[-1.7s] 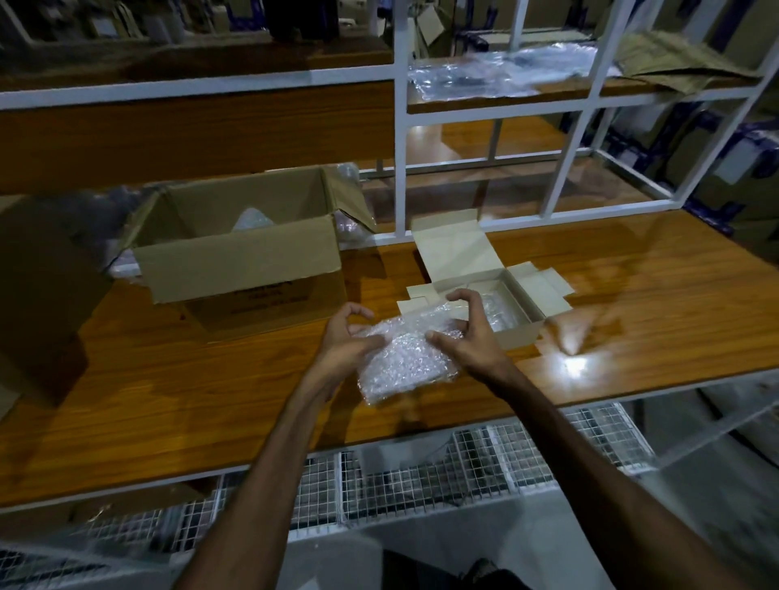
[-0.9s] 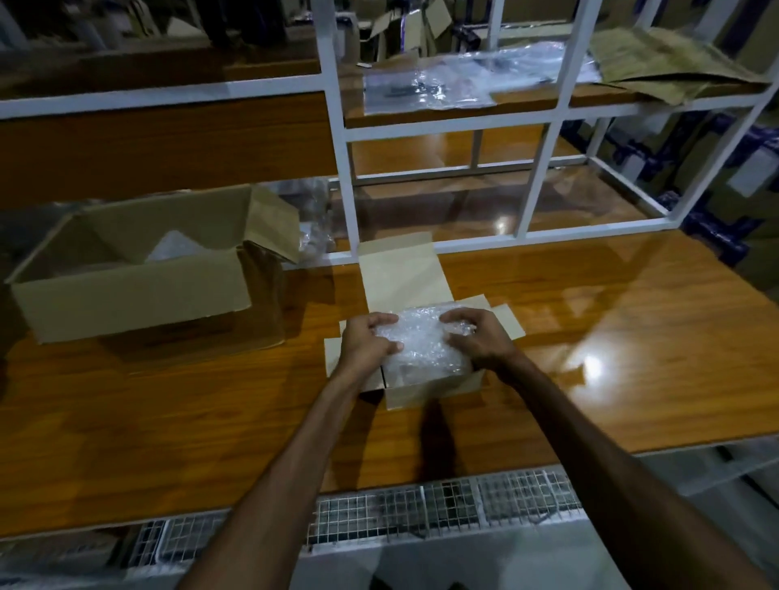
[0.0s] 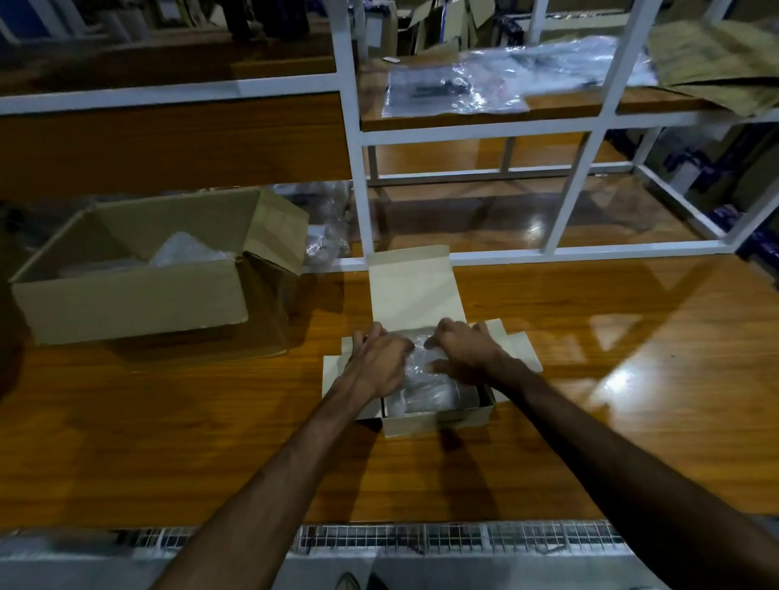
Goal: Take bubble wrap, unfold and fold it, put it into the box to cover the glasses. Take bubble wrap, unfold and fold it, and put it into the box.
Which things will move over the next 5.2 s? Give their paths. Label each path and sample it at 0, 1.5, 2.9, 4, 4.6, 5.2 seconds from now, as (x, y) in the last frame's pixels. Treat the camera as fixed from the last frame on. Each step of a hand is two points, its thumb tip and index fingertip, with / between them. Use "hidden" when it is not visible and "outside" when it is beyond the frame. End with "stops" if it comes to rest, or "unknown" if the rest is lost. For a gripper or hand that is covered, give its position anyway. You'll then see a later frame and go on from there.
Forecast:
bubble wrap sheet: (420, 359) (418, 355) (415, 344) (423, 343) (405, 337) (405, 337)
left hand: (399, 358)/(410, 351) (410, 354)/(404, 339) (386, 343)/(393, 344) (388, 342)/(389, 336) (276, 301)/(277, 292) (181, 239)/(183, 220)
right hand: (427, 365)/(428, 343) (430, 362)/(431, 348) (437, 332)/(437, 330) (464, 334)/(448, 334) (333, 276)/(318, 274) (192, 224)/(198, 236)

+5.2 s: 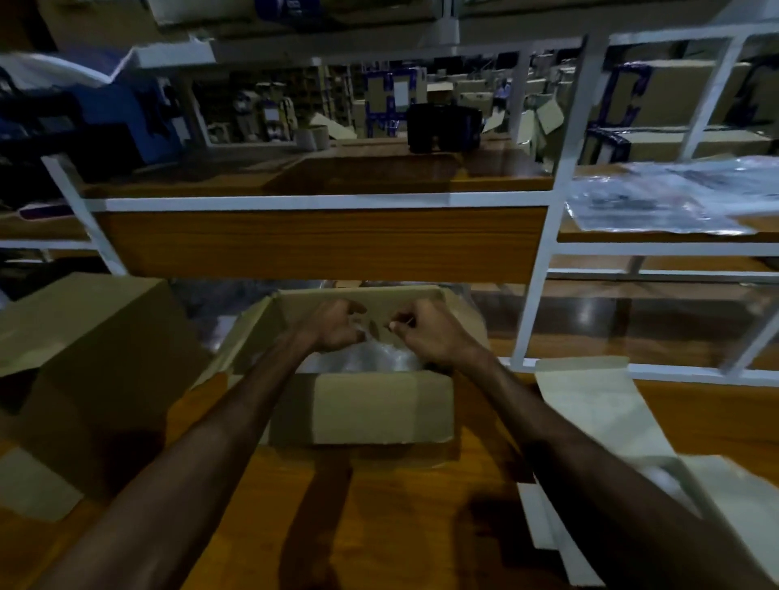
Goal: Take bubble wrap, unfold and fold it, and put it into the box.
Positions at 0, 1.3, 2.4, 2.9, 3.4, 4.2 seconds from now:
bubble wrap sheet: (369, 356) (377, 356) (392, 288) (420, 273) (501, 400) (469, 579)
left hand: (366, 335)/(365, 314) (349, 363)/(354, 352) (412, 330)/(375, 261) (400, 297)/(416, 264) (478, 379)/(479, 329) (341, 485)/(344, 497)
right hand: (394, 325)/(395, 337) (388, 332)/(384, 333) (410, 264)/(404, 261) (409, 264)/(423, 240) (470, 377)/(479, 347) (564, 516)/(563, 509)

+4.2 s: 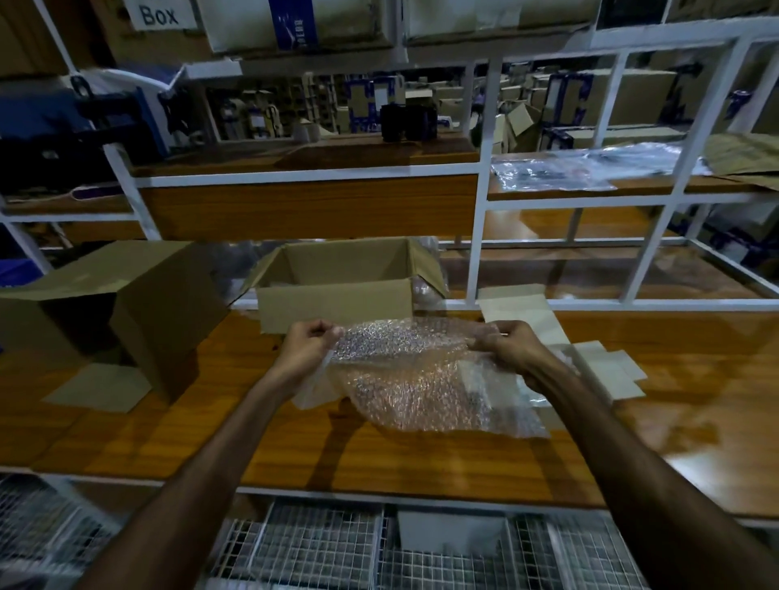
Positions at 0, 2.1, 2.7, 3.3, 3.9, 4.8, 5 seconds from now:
bubble wrap sheet: (416, 375) (364, 457) (366, 460) (360, 462) (370, 464) (415, 462) (428, 469)
left hand: (339, 332)/(342, 340) (280, 397)/(283, 405) (353, 456)/(347, 423) (294, 441)/(278, 416) (272, 433)/(261, 446) (459, 464)/(459, 427) (444, 462)/(456, 432)
right hand: (473, 342)/(474, 342) (468, 461)/(468, 440) (380, 462)/(400, 431) (438, 443)/(458, 425) (477, 465)/(487, 469) (485, 463)/(486, 470) (490, 460)/(491, 471)

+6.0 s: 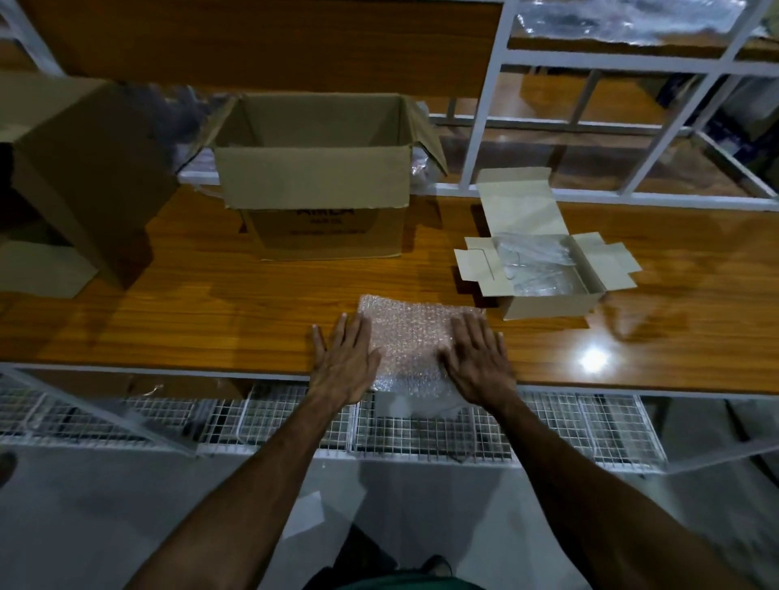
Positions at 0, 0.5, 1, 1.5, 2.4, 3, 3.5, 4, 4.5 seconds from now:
bubble wrap sheet: (414, 344) (416, 347) (439, 351) (454, 359) (434, 361) (445, 319) (495, 307) (553, 282) (553, 278)
left hand: (380, 345)/(364, 314) (370, 345)/(354, 338) (415, 329)/(413, 332) (465, 348)/(474, 350) (419, 351)/(420, 342) (417, 305)/(402, 286) (474, 318)/(479, 255) (535, 302)/(556, 275) (530, 284)/(524, 269)
right hand: (441, 347)/(459, 315) (457, 343)/(473, 321) (468, 345)/(478, 334) (493, 347)/(492, 333) (454, 338)/(483, 312) (481, 308)/(509, 284) (526, 318)/(523, 303) (579, 289)/(579, 265) (574, 279)/(575, 269)

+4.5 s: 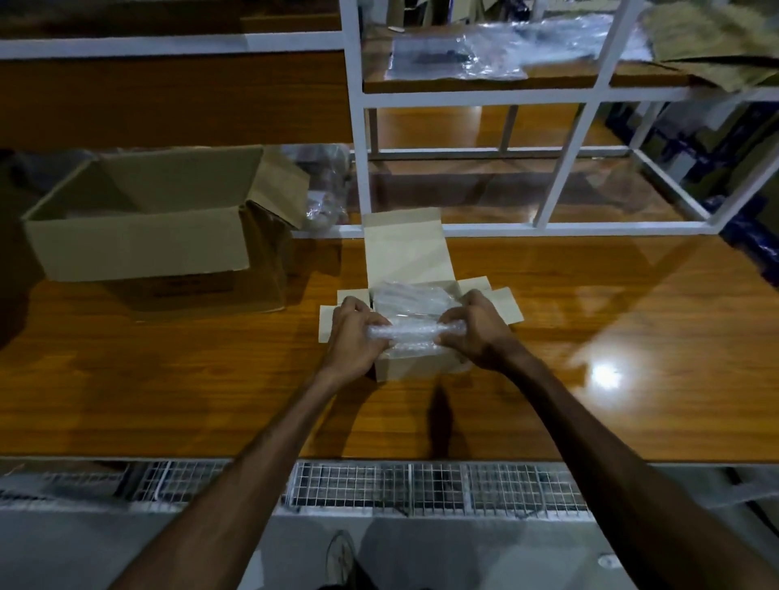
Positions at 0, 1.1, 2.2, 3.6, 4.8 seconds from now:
left hand: (392, 341)/(388, 324) (391, 349)/(399, 341) (397, 346)/(392, 344) (384, 344)/(393, 331) (414, 363)/(401, 327)
right hand: (435, 335)/(442, 322) (458, 339)/(437, 334) (449, 347)/(453, 337) (464, 344)/(453, 344) (435, 356)/(433, 321)

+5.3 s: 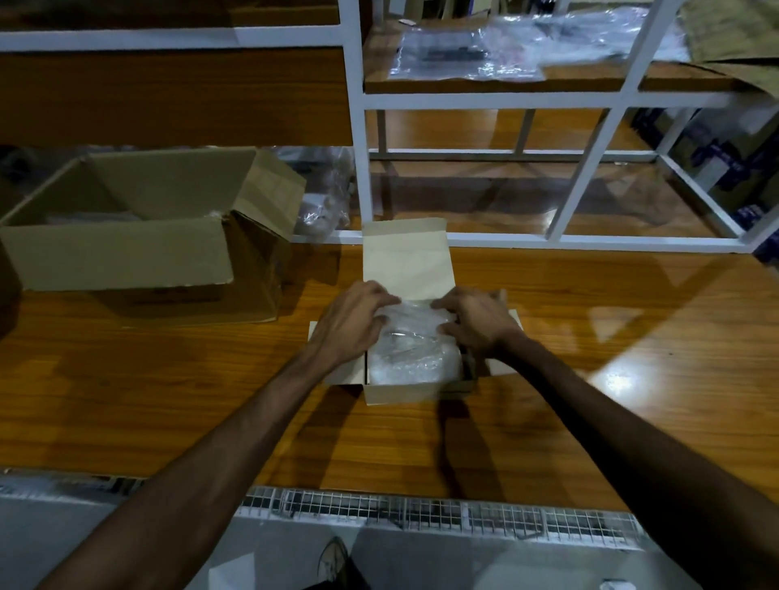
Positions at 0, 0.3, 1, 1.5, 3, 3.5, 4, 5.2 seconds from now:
bubble wrap sheet: (95, 218) (95, 218) (95, 218) (95, 218) (95, 218) (95, 218) hidden (157, 222)
left hand: (384, 319)/(394, 300) (392, 315)/(401, 310) (382, 320)/(387, 315) (379, 320)/(377, 322) (367, 324)/(368, 331) (370, 321)/(370, 321) (367, 367)/(368, 361) (126, 222)/(137, 209)
right hand: (438, 325)/(433, 305) (437, 333)/(430, 314) (439, 328)/(439, 320) (430, 321)/(433, 326) (443, 330)/(441, 325) (451, 334)/(440, 326) (431, 338)/(421, 335) (180, 199)/(178, 196)

